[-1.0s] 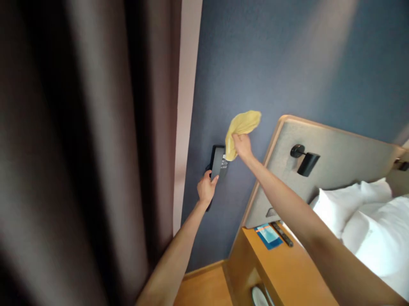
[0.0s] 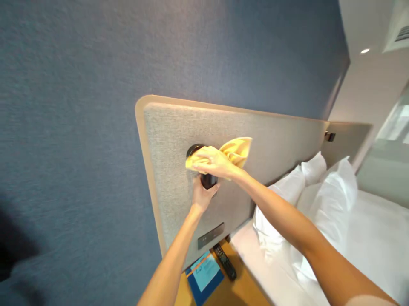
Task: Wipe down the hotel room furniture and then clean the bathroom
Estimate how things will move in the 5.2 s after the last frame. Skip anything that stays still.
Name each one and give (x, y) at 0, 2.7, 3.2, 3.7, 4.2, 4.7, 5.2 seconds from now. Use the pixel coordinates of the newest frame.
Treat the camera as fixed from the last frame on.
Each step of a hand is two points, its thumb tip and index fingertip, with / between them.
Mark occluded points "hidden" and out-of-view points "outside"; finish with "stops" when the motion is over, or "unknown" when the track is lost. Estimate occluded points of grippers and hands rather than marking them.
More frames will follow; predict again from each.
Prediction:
yellow cleaning cloth: (229, 154) (244, 274) outside (226, 243) outside (237, 276) outside
blue information card: (204, 276) (204, 276) (207, 270) stops
left hand: (218, 185)/(207, 176) outside (204, 293)/(198, 284) (201, 254)/(201, 253) (190, 295)/(189, 297) (228, 263)/(224, 256) (234, 261)/(227, 259)
right hand: (200, 157)/(202, 156) outside outside (225, 241)/(227, 239) (213, 294)/(213, 288) (233, 277)/(234, 272) outside

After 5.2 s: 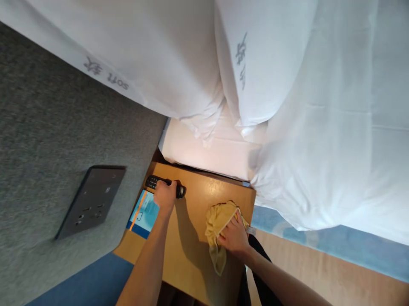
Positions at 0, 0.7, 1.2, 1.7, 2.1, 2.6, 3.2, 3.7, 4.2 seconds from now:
yellow cleaning cloth: (221, 228) (226, 236) (232, 232) (232, 227) (202, 279) (185, 254) (229, 250) (181, 223) (163, 219)
blue information card: (144, 214) (144, 214) (144, 214) (144, 214) (144, 214) (153, 206) stops
left hand: (174, 180)/(166, 184) (142, 254)/(147, 254) (134, 256)/(128, 266) (137, 248)/(134, 259) (125, 264)/(120, 275) (161, 219)/(157, 224) (187, 183)/(178, 184) (164, 231)/(162, 233) (163, 223)/(164, 226)
right hand: (216, 230)/(214, 224) (224, 237)/(224, 232) (230, 230)/(238, 220) (229, 220)/(239, 214) (203, 269)/(209, 261) (183, 253)/(185, 244) (233, 245)/(229, 242) (179, 216)/(181, 207) (165, 214)/(167, 205)

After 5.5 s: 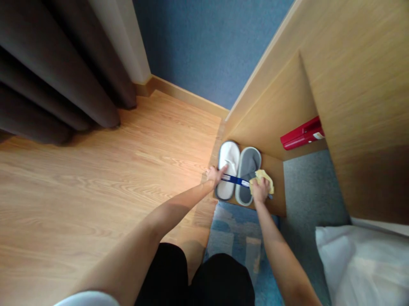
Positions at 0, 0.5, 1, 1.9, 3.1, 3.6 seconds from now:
yellow cleaning cloth: (265, 180) (269, 163) (264, 200) (226, 241) (226, 241) (220, 241)
white slippers with blue band: (228, 170) (195, 170) (199, 168) (232, 172) hidden (239, 171)
gray slippers with blue band: (247, 175) (217, 168) (213, 178) (274, 182) stops
left hand: (224, 165)/(219, 168) (193, 163)/(198, 166) (203, 172)/(200, 173) (235, 167)/(232, 171) unknown
right hand: (247, 176)/(248, 176) (261, 158)/(265, 159) (253, 219)/(253, 216) (278, 198)/(277, 195) (261, 200)/(281, 196) (225, 236)/(220, 226)

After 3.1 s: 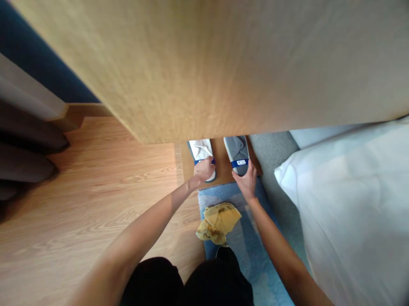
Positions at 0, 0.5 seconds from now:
yellow cleaning cloth: (218, 222) (210, 226)
right hand: (233, 172)/(249, 159) (214, 220)/(207, 213)

